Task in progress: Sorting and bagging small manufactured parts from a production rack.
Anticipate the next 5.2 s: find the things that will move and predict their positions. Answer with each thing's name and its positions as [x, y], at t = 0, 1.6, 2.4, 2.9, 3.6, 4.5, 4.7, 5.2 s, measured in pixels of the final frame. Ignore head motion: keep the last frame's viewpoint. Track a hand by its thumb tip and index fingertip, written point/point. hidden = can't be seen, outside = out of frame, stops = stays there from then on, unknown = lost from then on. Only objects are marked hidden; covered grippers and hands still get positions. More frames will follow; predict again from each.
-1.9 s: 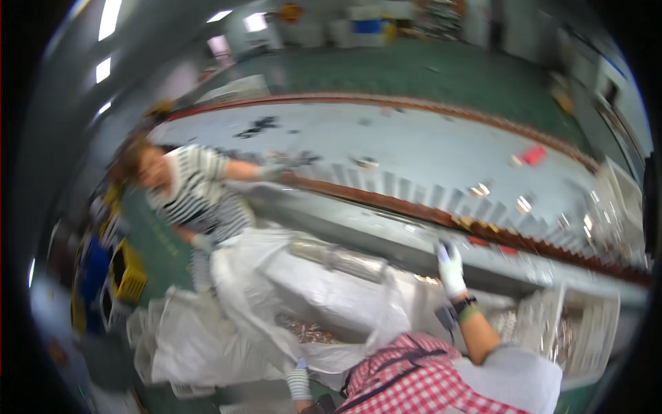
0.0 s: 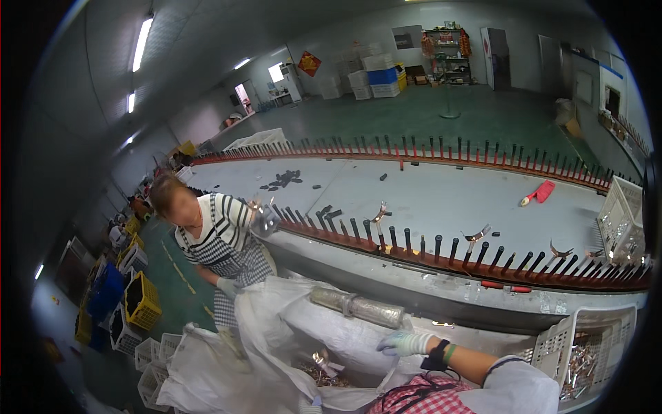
white woven sack: [310, 347] hidden [325, 346] [315, 345] [327, 347] [321, 342] [322, 342] [305, 350]
bunch of copper-colored parts: hidden [521, 232] [555, 255] [358, 338] hidden hidden hidden hidden
bunch of copper-colored parts: hidden hidden hidden hidden [572, 248] [572, 248] [528, 251] [487, 223]
right hand: [386, 348]/[382, 341] [515, 236]/[515, 230] [554, 251]/[555, 249] [380, 339]/[372, 332] [449, 350]/[450, 347] [478, 276]/[482, 268] [516, 258]/[526, 251] [475, 236]/[477, 222]

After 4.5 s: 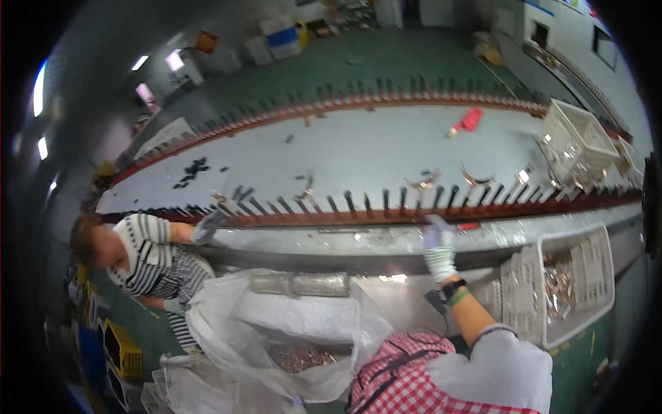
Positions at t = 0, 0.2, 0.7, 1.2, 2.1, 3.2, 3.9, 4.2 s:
white woven sack: [284, 333] [287, 331] [273, 344] [270, 341] [282, 341] [292, 328] [300, 334] [282, 330]
bunch of copper-colored parts: [476, 180] [480, 191] [418, 178] hidden hidden hidden hidden hidden
bunch of copper-colored parts: hidden hidden hidden hidden hidden [380, 186] [451, 181] [444, 188]
left hand: [299, 397]/[289, 393] [300, 386]/[293, 382] [306, 393]/[295, 388] [303, 389]/[293, 387] [313, 387]/[299, 385] [318, 413]/[313, 412] [276, 387]/[264, 381] [314, 351]/[297, 341]
right hand: [431, 229]/[434, 219] [472, 200]/[482, 190] [418, 187]/[418, 171] [356, 299]/[355, 295] [433, 309]/[446, 289] [379, 198]/[388, 186] [441, 194]/[444, 186] [421, 203]/[421, 195]

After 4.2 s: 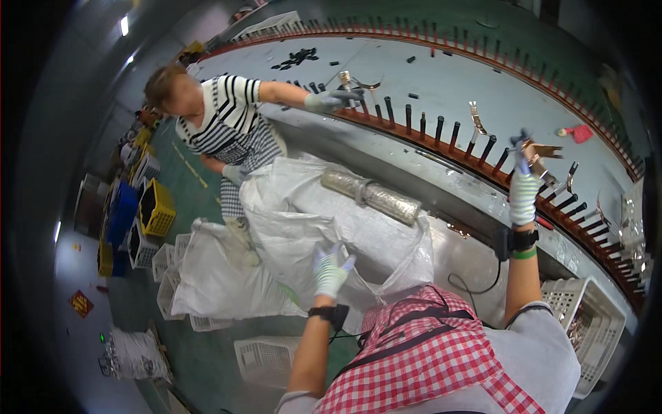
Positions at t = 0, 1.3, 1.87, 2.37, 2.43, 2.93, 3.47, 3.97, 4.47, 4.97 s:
white woven sack: [326, 228] [339, 245] [340, 242] [341, 241] [341, 241] [342, 241] [337, 235] [335, 234] [326, 233] [329, 232]
bunch of copper-colored parts: hidden [547, 168] [586, 231] [579, 190] [583, 183] [603, 243] [593, 215] [577, 188] [380, 208] hidden
left hand: [348, 260]/[336, 244] [327, 315]/[309, 298] [325, 311]/[304, 297] unknown
right hand: [513, 158]/[515, 151] [540, 167]/[545, 164] [583, 214]/[583, 213] [579, 189]/[577, 187] [580, 180]/[576, 179] [600, 231]/[604, 231] [588, 213]/[598, 212] [584, 190]/[581, 181] [387, 218]/[387, 202] [468, 205]/[468, 198]

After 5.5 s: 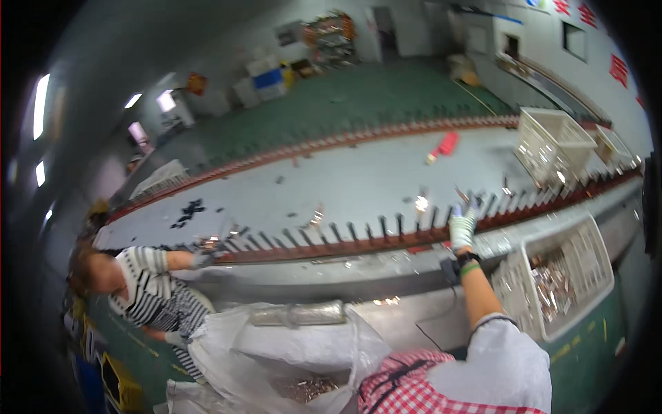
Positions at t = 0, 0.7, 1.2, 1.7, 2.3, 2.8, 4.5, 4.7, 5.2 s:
white woven sack: [281, 363] [278, 368] [273, 368] [267, 368] [270, 367] [276, 360] [258, 377] [256, 369] [261, 369]
bunch of copper-colored parts: [465, 199] [425, 198] [394, 199] [291, 354] hidden hidden hidden hidden hidden
bunch of copper-colored parts: hidden hidden hidden hidden hidden hidden [289, 328] [281, 397] hidden
right hand: [460, 207]/[472, 195] [417, 203]/[422, 208] [383, 210]/[387, 210] [319, 360]/[303, 346] [388, 334]/[395, 328] [385, 276]/[388, 275] [311, 321]/[301, 313] [336, 342]/[330, 338] [408, 328]/[411, 323]

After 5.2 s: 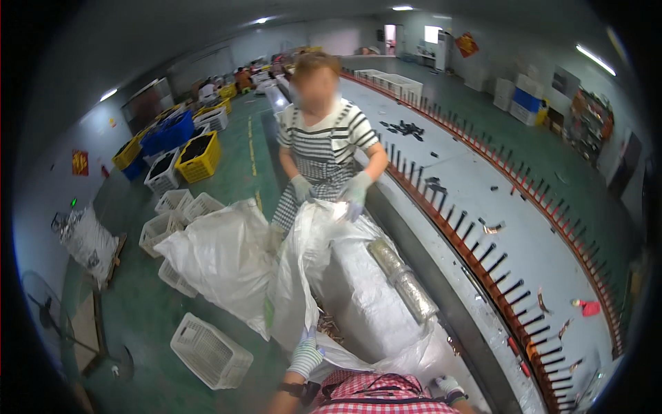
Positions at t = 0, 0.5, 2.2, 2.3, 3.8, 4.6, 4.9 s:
white woven sack: [341, 292] [357, 296] [335, 287] [335, 287] [357, 293] [349, 287] [353, 284]
bunch of copper-colored parts: hidden [549, 298] [415, 273] hidden hidden hidden hidden
bunch of copper-colored parts: hidden hidden hidden hidden [520, 264] [555, 335] [562, 331]
right hand: [436, 377]/[439, 377] [513, 308]/[519, 304] [410, 288]/[412, 275] [386, 298]/[389, 280] [516, 275]/[524, 272] [551, 345]/[554, 345] [553, 331]/[557, 330]

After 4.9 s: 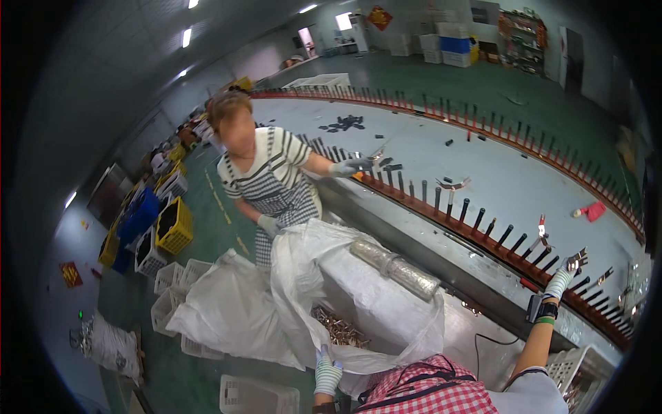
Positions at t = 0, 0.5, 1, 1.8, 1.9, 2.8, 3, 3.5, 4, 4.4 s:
white woven sack: [346, 298] [342, 304] [352, 303] [358, 303] [355, 304] hidden hidden [350, 308] [368, 312] [368, 318]
bunch of copper-colored parts: [576, 260] [431, 293] hidden hidden hidden hidden hidden hidden hidden hidden
bunch of copper-colored parts: hidden hidden [566, 249] [599, 293] [597, 299] [531, 229] [372, 324] hidden hidden hidden
curved copper-colored part: hidden hidden hidden hidden hidden hidden [629, 279] [629, 279] [629, 279] [608, 255]
right hand: [567, 263]/[572, 261] [429, 295]/[431, 283] [542, 275]/[543, 271] [592, 299]/[599, 287] [598, 294]/[600, 291] [526, 234]/[527, 224] [412, 333]/[407, 319] [469, 350]/[473, 347] [505, 333]/[506, 333] [557, 273]/[566, 268]

